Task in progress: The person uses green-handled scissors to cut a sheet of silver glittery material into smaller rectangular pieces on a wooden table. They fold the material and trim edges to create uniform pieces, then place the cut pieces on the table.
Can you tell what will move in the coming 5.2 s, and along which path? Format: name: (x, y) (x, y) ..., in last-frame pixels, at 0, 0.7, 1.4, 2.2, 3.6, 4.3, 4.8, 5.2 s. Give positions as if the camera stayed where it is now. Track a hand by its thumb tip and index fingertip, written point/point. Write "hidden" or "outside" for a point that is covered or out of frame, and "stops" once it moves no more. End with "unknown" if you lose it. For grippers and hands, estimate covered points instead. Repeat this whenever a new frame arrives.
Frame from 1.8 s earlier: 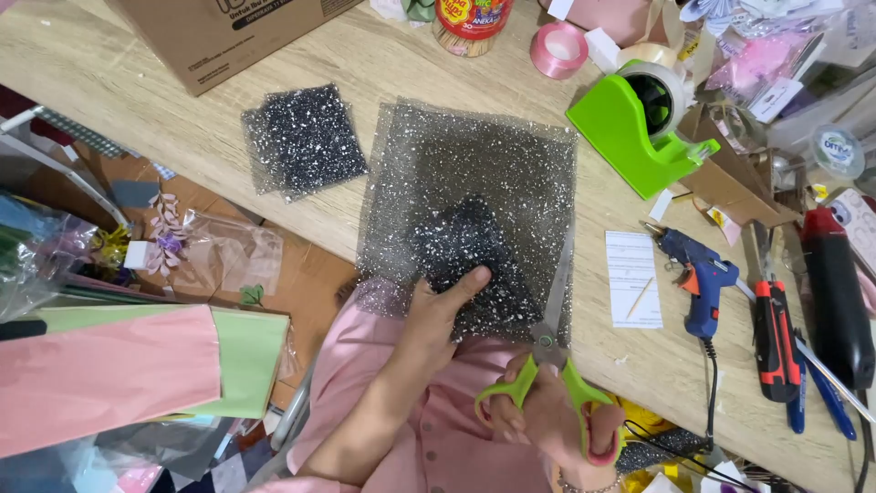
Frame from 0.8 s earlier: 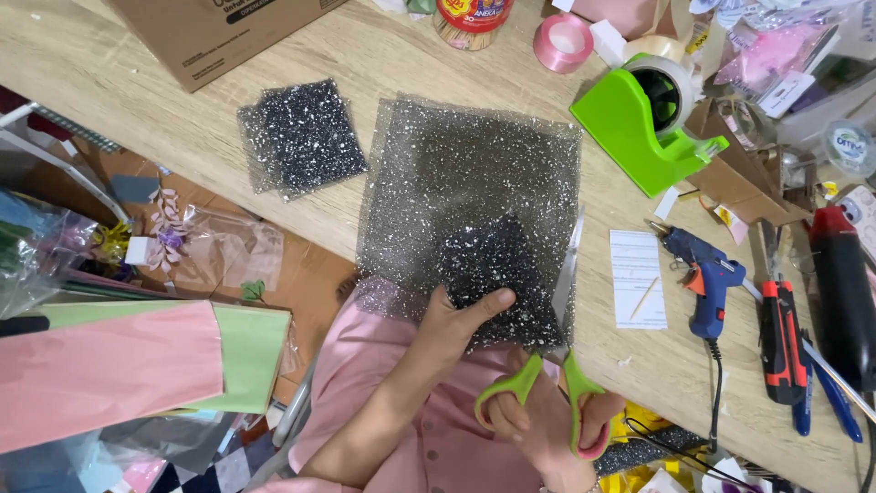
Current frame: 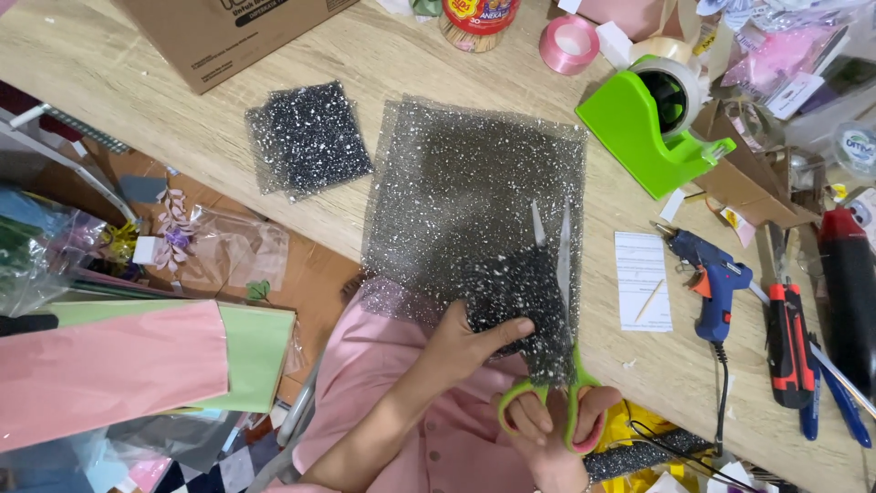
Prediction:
green-handled scissors: (557, 340) (573, 330) (604, 281) (595, 273) stops
small folded black glitter mesh piece: (517, 304) (531, 321) (475, 268) (490, 275) (519, 306) (538, 343) (405, 204) (302, 135)
left hand: (528, 323)/(527, 315) (542, 343)/(536, 334) (481, 281)/(470, 263) (499, 286)/(503, 276) (509, 312)/(514, 300) (508, 352)/(516, 335) (354, 211)/(355, 189) (263, 145)/(236, 120)
right hand: (617, 396)/(543, 387) (636, 392)/(558, 354) (601, 333)/(627, 319) (498, 354)/(529, 307) (528, 322)/(545, 269) (560, 308)/(560, 290) (569, 314)/(564, 298) (588, 320)/(580, 304)

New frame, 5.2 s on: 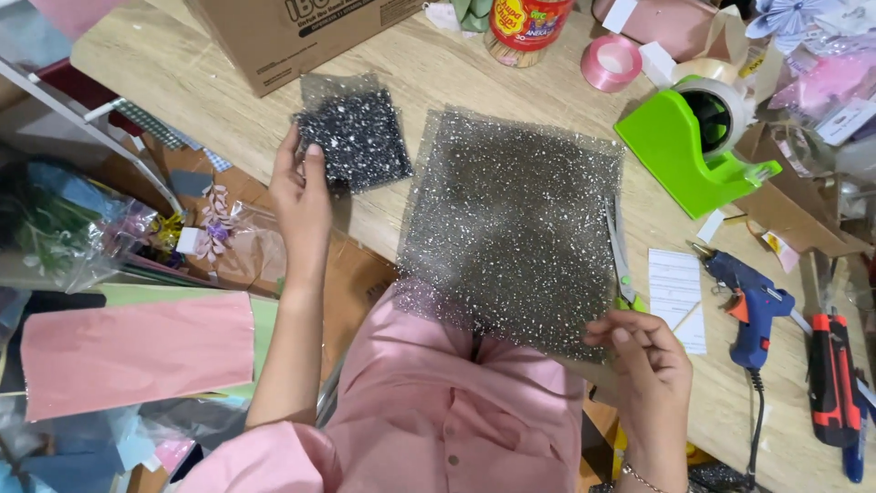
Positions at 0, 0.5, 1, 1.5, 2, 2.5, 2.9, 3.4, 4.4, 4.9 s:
green-handled scissors: (626, 288) (627, 290) (653, 296) (662, 315) stops
large black glitter mesh sheet: (511, 234) (511, 234) (511, 234) (505, 236) (501, 242) (503, 243) (504, 238) (622, 195) (615, 245) (564, 259)
left hand: (316, 146)/(292, 123) (354, 167)/(271, 132) (395, 280)/(393, 269) (402, 297)/(405, 304) (407, 305)/(414, 308) (398, 299)/(398, 290) (402, 309)/(398, 278) (463, 285)/(463, 248) (495, 216)/(539, 207) (524, 224)/(576, 188)
right hand: (618, 334)/(610, 318) (593, 334)/(635, 296) (641, 325)/(663, 299) (564, 320)/(572, 297) (417, 335)/(420, 305) (436, 316)/(424, 310) (515, 271)/(505, 271) (790, 183)/(803, 191) (800, 294)/(773, 275) (599, 259)/(559, 226)

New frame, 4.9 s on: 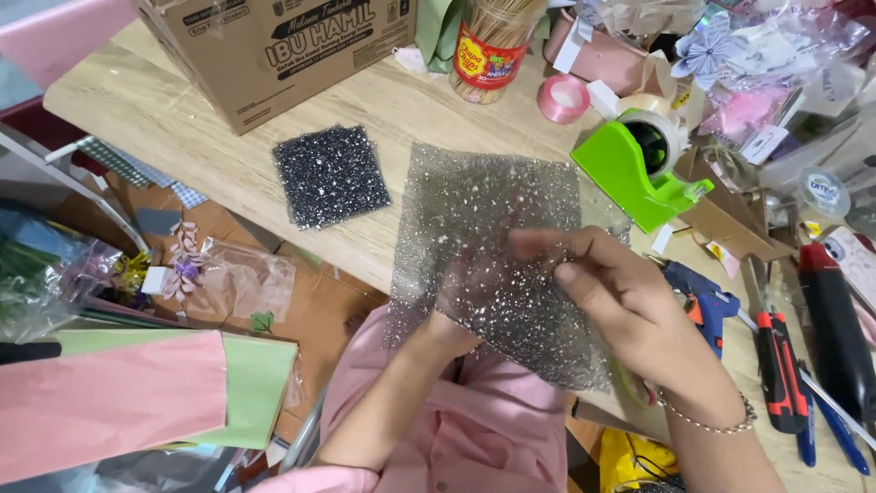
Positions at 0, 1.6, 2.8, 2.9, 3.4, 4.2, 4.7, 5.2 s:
large black glitter mesh sheet: (531, 271) (552, 286) (556, 264) (558, 268) (550, 264) (531, 276) (527, 268) (512, 263)
left hand: (495, 243)/(538, 209) (508, 292)/(510, 230) (502, 282)/(476, 292) (501, 284)/(479, 300) (549, 320)/(537, 250) (454, 319)/(472, 283) (485, 300)/(483, 335) (477, 295)/(456, 339)
right hand: (561, 269)/(525, 242) (638, 216)/(649, 225) (596, 265)/(619, 275) (592, 267)/(603, 254) (552, 299)/(563, 242) (561, 299)/(570, 269) (594, 276)/(591, 269) (593, 284)/(587, 273)

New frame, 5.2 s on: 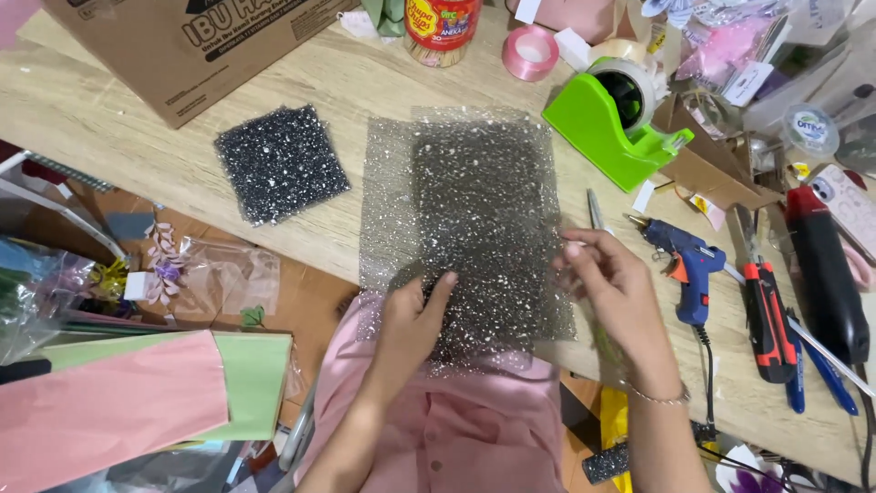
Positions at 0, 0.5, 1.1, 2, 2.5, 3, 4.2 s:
green-handled scissors: (605, 281) (618, 286) (623, 390) (589, 330) (587, 328) (584, 337) (579, 331)
large black glitter mesh sheet: (485, 240) (455, 216) (445, 189) (457, 207) (451, 202) (491, 222) (492, 238)
left hand: (449, 277)/(433, 325) (430, 251)/(400, 288) (428, 229)/(419, 246) (434, 247)/(423, 290) (429, 249)/(419, 299) (460, 265)/(439, 303) (465, 283)/(441, 323)
right hand: (569, 255)/(564, 243) (616, 331)/(636, 306) (570, 421)/(572, 421) (678, 396)/(552, 374) (663, 387)/(575, 379) (660, 413)/(563, 373) (658, 391)/(574, 353)

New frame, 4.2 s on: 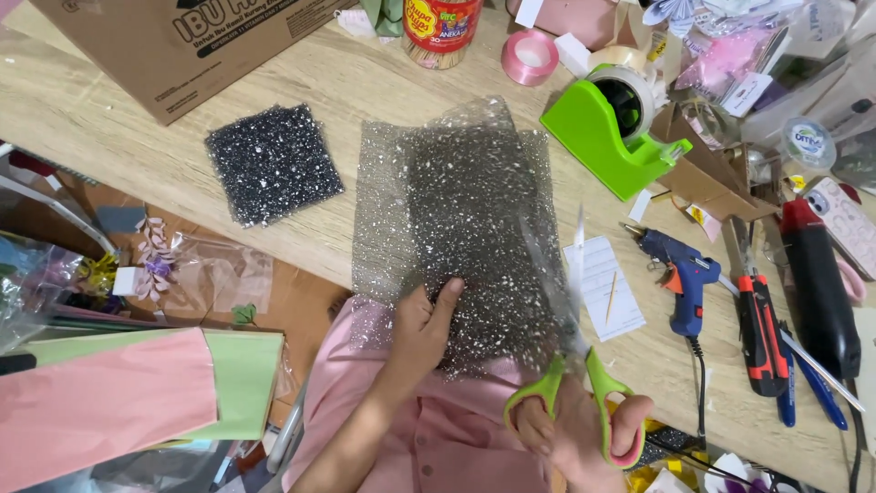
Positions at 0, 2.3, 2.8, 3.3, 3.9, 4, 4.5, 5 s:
green-handled scissors: (574, 342) (637, 293) (672, 286) (619, 293) stops
large black glitter mesh sheet: (487, 244) (541, 331) (509, 321) (484, 293) (502, 332) (509, 314) (518, 282) (496, 279)
left hand: (458, 289)/(433, 330) (496, 362)/(461, 389) (468, 339)/(429, 365) (450, 309)/(421, 339) (469, 348)/(472, 337) (454, 340)/(457, 330) (425, 320)/(406, 328) (426, 319)/(408, 307)
right hand: (652, 404)/(568, 364) (625, 357)/(684, 365) (696, 359)/(630, 302) (621, 346)/(647, 325) (589, 298)/(590, 298) (589, 286)/(589, 262) (601, 281)/(605, 265) (574, 299)/(579, 261)

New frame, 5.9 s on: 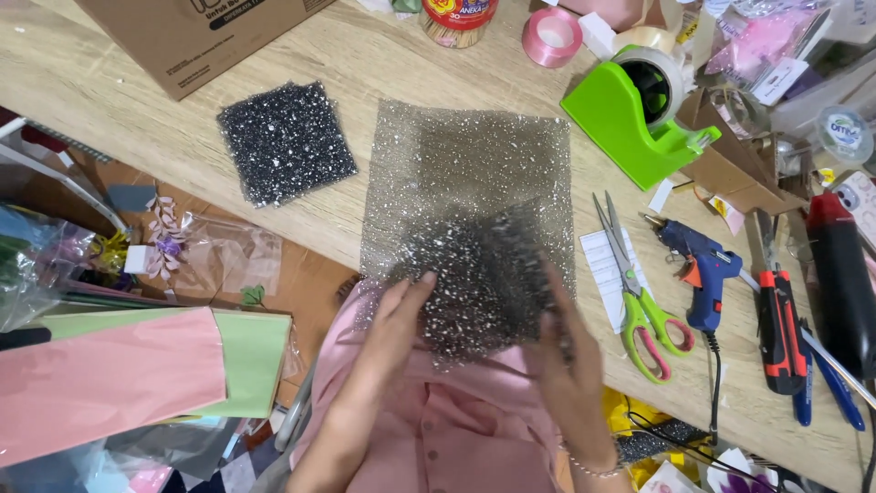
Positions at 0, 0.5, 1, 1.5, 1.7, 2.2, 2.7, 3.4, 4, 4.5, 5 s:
green-handled scissors: (631, 285) (631, 285) (631, 285) (631, 285) (631, 285) (631, 285) (631, 285) (631, 285) (632, 283) (640, 286) (689, 292)
large black glitter mesh sheet: (476, 281) (499, 277) (483, 291) (471, 264) (504, 274) (512, 329) (500, 344) (510, 282) (459, 260) (454, 246) (455, 246)
left hand: (431, 278)/(408, 277) (439, 280)/(418, 281) (443, 280)/(444, 275) (422, 273)/(392, 287) (454, 293)/(436, 333) (465, 310)/(458, 263) (445, 292)/(470, 280) (503, 304)/(481, 293) (471, 286)/(464, 254) (453, 242)/(467, 235) (453, 241)/(468, 238)
right hand: (537, 324)/(548, 270) (572, 311)/(600, 256) (494, 366)/(459, 292) (582, 340)/(584, 293) (576, 352)/(545, 303) (555, 334)/(602, 365) (590, 376)/(553, 348) (560, 348)/(543, 327) (634, 343)/(642, 301) (640, 341)/(665, 304) (663, 366)/(674, 321)

